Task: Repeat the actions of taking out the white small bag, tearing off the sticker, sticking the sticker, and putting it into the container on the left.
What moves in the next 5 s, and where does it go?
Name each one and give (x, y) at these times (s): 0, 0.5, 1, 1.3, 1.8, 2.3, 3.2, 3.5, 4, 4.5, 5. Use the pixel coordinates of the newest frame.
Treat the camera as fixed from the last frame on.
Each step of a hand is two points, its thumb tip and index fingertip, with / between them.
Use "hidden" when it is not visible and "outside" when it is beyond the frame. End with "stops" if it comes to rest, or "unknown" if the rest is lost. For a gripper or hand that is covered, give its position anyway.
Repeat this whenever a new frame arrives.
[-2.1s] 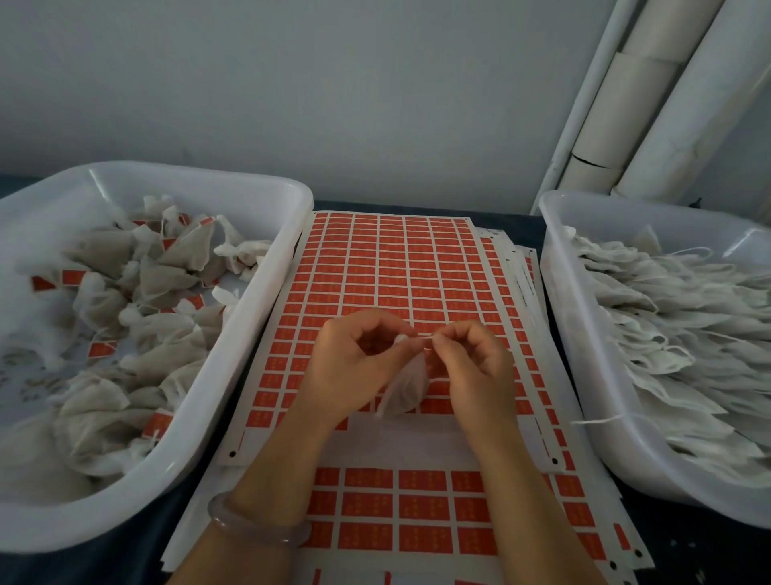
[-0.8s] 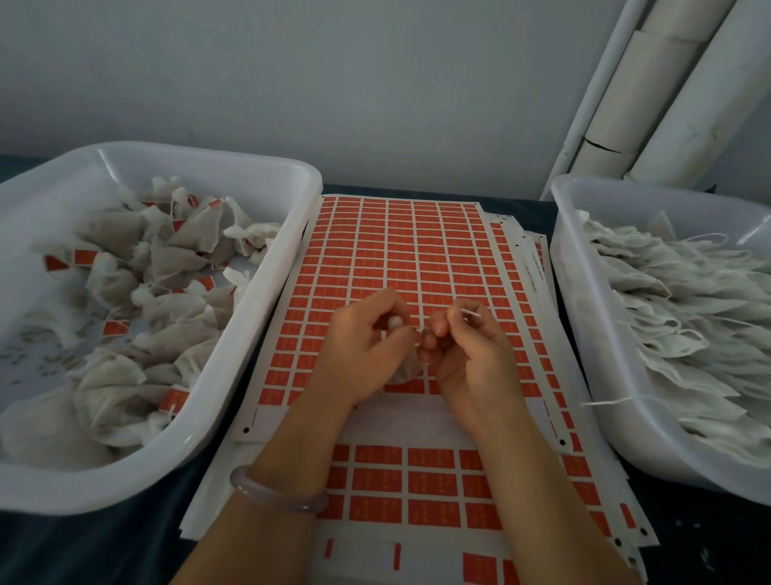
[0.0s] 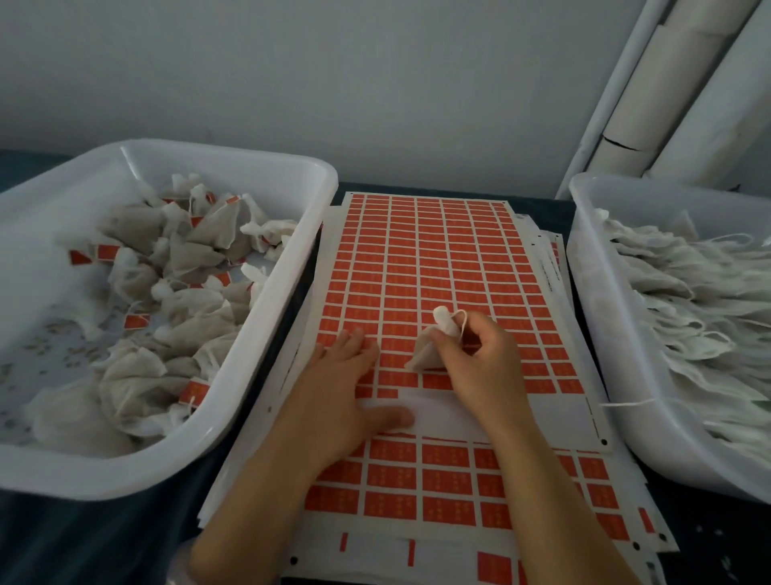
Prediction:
small white drawstring bag: (431, 344) (439, 338) (437, 342) (434, 343) (426, 347) (433, 342) (421, 351) (424, 353) (435, 364) (443, 374) (446, 377)
red sticker label: (378, 392) (381, 390) (384, 387) (381, 391) (362, 347) (453, 279) (487, 289) (489, 308) (485, 291) (468, 304) (471, 310)
left hand: (418, 402)/(380, 322) (401, 373)/(403, 355) (403, 393)/(400, 376) (403, 393)/(406, 372) (351, 333)/(351, 338) (437, 271)/(442, 277) (429, 307)/(448, 308) (434, 297)/(445, 304) (441, 327)/(455, 297) (463, 341)/(475, 283) (466, 348)/(481, 291)
right hand: (428, 318)/(435, 331) (439, 314)/(445, 321) (435, 320)/(441, 327) (432, 318)/(439, 326) (422, 323)/(432, 329) (457, 300)/(453, 293) (470, 300)/(483, 285) (484, 295)/(486, 282) (477, 307)/(479, 299) (459, 311)/(473, 297) (457, 315)/(475, 297)

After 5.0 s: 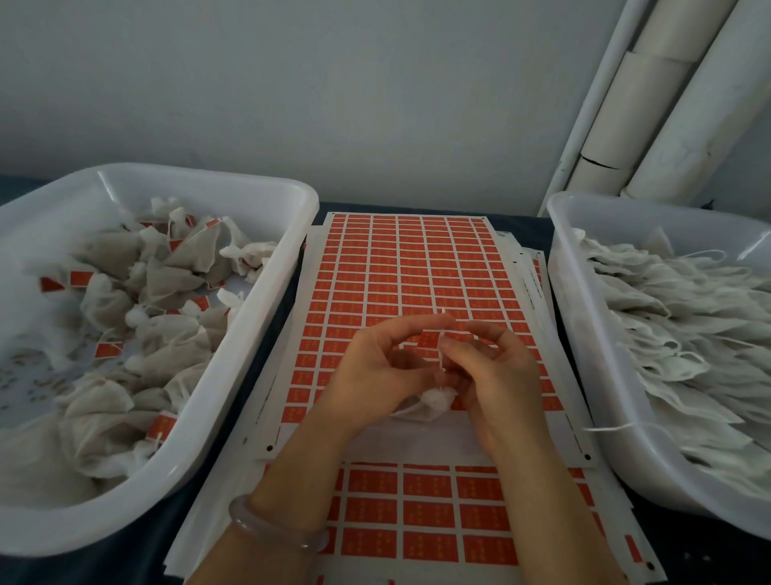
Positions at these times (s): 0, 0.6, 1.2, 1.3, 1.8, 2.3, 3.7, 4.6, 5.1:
small white drawstring bag: (426, 403) (422, 396) (417, 394) (418, 394) (419, 395) (419, 395) hidden (220, 317) (220, 317)
red sticker label: (441, 341) (442, 336) (441, 319) (438, 319) (437, 323) (435, 324) hidden (258, 292) (258, 292)
left hand: (446, 373)/(458, 315) (436, 334)/(431, 305) (432, 329)/(441, 310) (426, 327)/(437, 310) (430, 331)/(437, 323) (429, 331)/(436, 324) (253, 230)/(214, 191) (604, 262)/(608, 264) (604, 261)/(590, 268)
right hand: (437, 339)/(455, 319) (439, 338)/(445, 317) (439, 331)/(432, 314) (435, 332)/(430, 315) (439, 330)/(444, 322) (437, 331)/(446, 313) (237, 269)/(238, 235) (606, 291)/(589, 276) (613, 284)/(601, 273)

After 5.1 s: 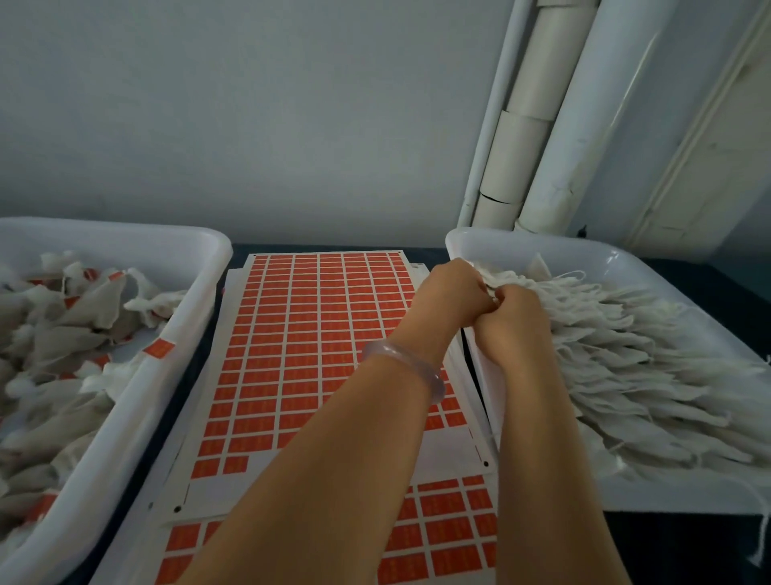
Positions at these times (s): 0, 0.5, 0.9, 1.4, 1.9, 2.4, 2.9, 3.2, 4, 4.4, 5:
small white drawstring bag: (492, 287) (422, 282) (312, 392) (322, 406) (337, 396) (318, 376) (324, 414) (330, 395) (316, 422) (334, 433) (322, 429)
left hand: (487, 289)/(479, 295) (398, 230)/(404, 244) (338, 353)/(329, 329) (336, 372)/(335, 375) (340, 377)/(351, 342) (329, 377)/(319, 359) (314, 391)/(300, 377) (317, 381)/(333, 383) (310, 371)/(320, 391) (332, 387)/(340, 395) (333, 373)/(337, 388)
right hand: (493, 309)/(486, 300) (433, 269)/(437, 276) (322, 352)/(307, 353) (393, 342)/(374, 359) (355, 352)/(337, 359) (297, 404)/(292, 411) (324, 384)/(317, 398) (331, 365)/(324, 375) (312, 382)/(307, 386) (323, 372)/(317, 379) (326, 382)/(318, 380)

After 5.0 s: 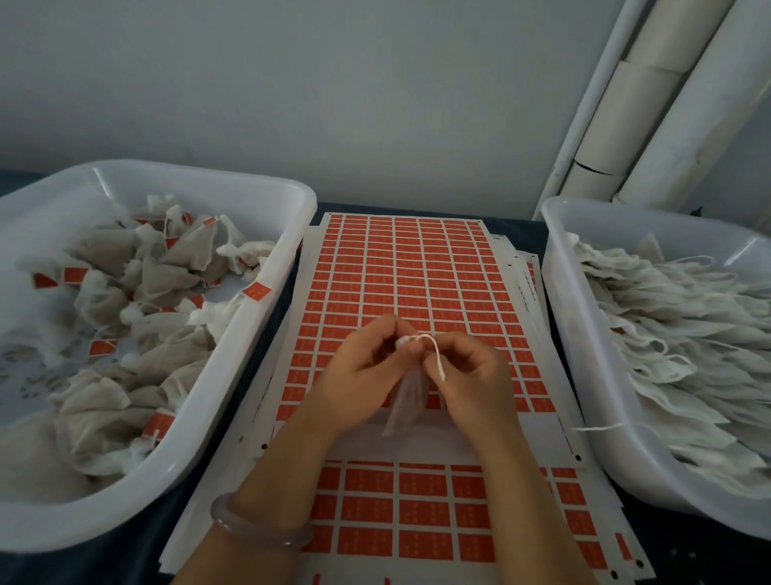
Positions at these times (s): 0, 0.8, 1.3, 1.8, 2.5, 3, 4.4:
small white drawstring bag: (407, 392) (413, 389) (413, 385) (411, 382) (415, 371) (411, 385) (418, 382)
left hand: (423, 336)/(425, 353) (412, 340)/(420, 350) (403, 337)/(420, 351) (401, 332)/(420, 348) (424, 344)/(414, 339) (397, 381)/(405, 363) (413, 354)/(419, 360)
right hand: (412, 346)/(408, 341) (420, 342)/(423, 346) (406, 346)/(407, 334) (398, 343)/(410, 322) (426, 327)/(415, 340) (408, 348)/(408, 361) (427, 335)/(424, 349)

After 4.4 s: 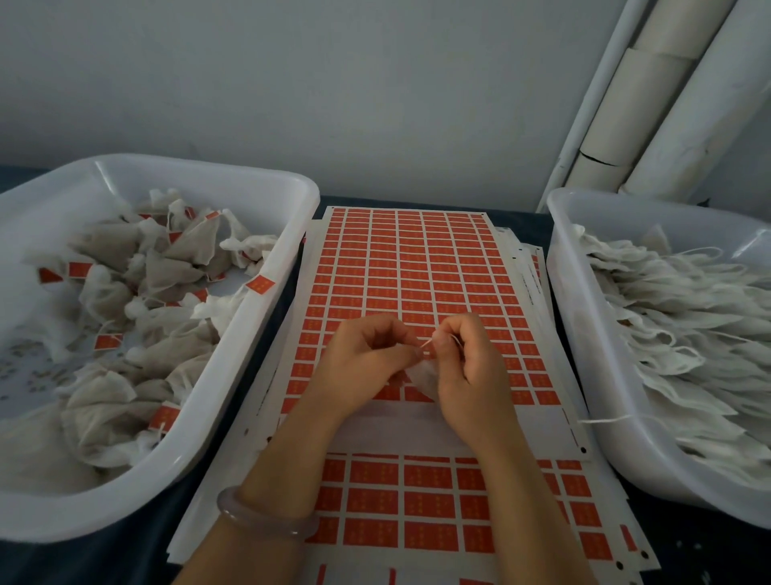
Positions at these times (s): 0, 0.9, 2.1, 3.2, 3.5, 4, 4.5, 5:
small white drawstring bag: (423, 375) (409, 386) (451, 351) (459, 332) stops
red sticker label: (289, 405) (289, 405) (289, 405) (289, 405) hidden hidden hidden (354, 384)
sheet of red stickers: (414, 297) (414, 297) (430, 303) (438, 298) (445, 297) (445, 297) (440, 292) (435, 298)
left hand: (418, 347)/(424, 353) (410, 339)/(410, 349) (419, 407)/(424, 346) (372, 406)/(375, 344) (375, 390)/(383, 369) (375, 369)/(378, 368) (370, 358)/(374, 351) (374, 379)/(385, 373)
right hand: (431, 328)/(429, 342) (446, 317)/(429, 324) (455, 334)/(477, 299) (410, 359)/(410, 346) (407, 359)/(409, 343) (372, 378)/(380, 360) (347, 398)/(336, 402) (363, 387)/(355, 374)

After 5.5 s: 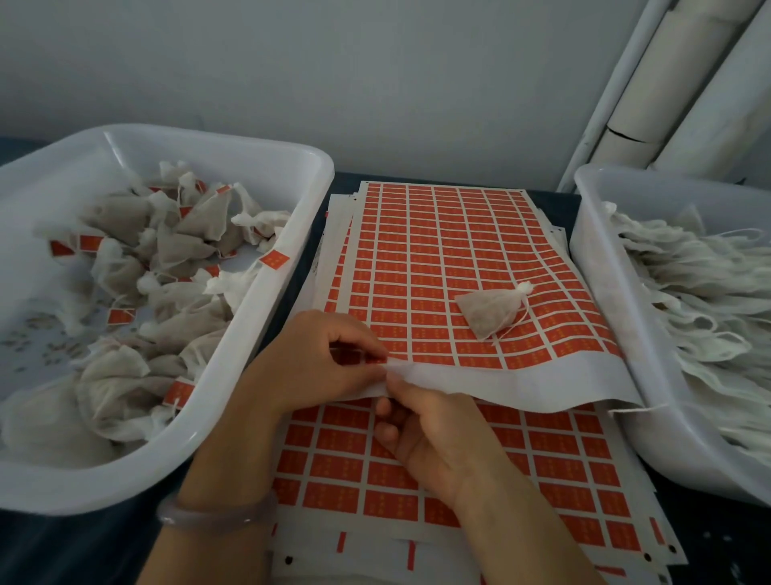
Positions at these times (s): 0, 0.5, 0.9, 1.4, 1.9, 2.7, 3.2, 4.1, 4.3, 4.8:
small white drawstring bag: (492, 310) (492, 310) (492, 310) (492, 310) (492, 310) (492, 310) (513, 281) (443, 342) (448, 347) (442, 362)
red sticker label: (377, 361) (382, 360) (376, 365) (372, 358) (355, 328) (490, 294) (515, 305) (473, 310) (477, 309) (468, 311)
left hand: (390, 366)/(401, 350) (390, 362)/(399, 349) (386, 366)/(398, 357) (380, 359)/(391, 356) (356, 314)/(360, 321) (437, 275)/(447, 253) (497, 283)/(497, 283) (425, 322)/(439, 299) (427, 331)/(431, 298) (438, 338)/(441, 325)
right hand: (375, 377)/(366, 358) (379, 368)/(369, 359) (376, 372)/(368, 362) (372, 378)/(362, 368) (351, 391)/(327, 423) (475, 304)/(469, 297) (514, 316)/(513, 305) (470, 320)/(467, 319) (473, 321)/(472, 319) (466, 319)/(465, 319)

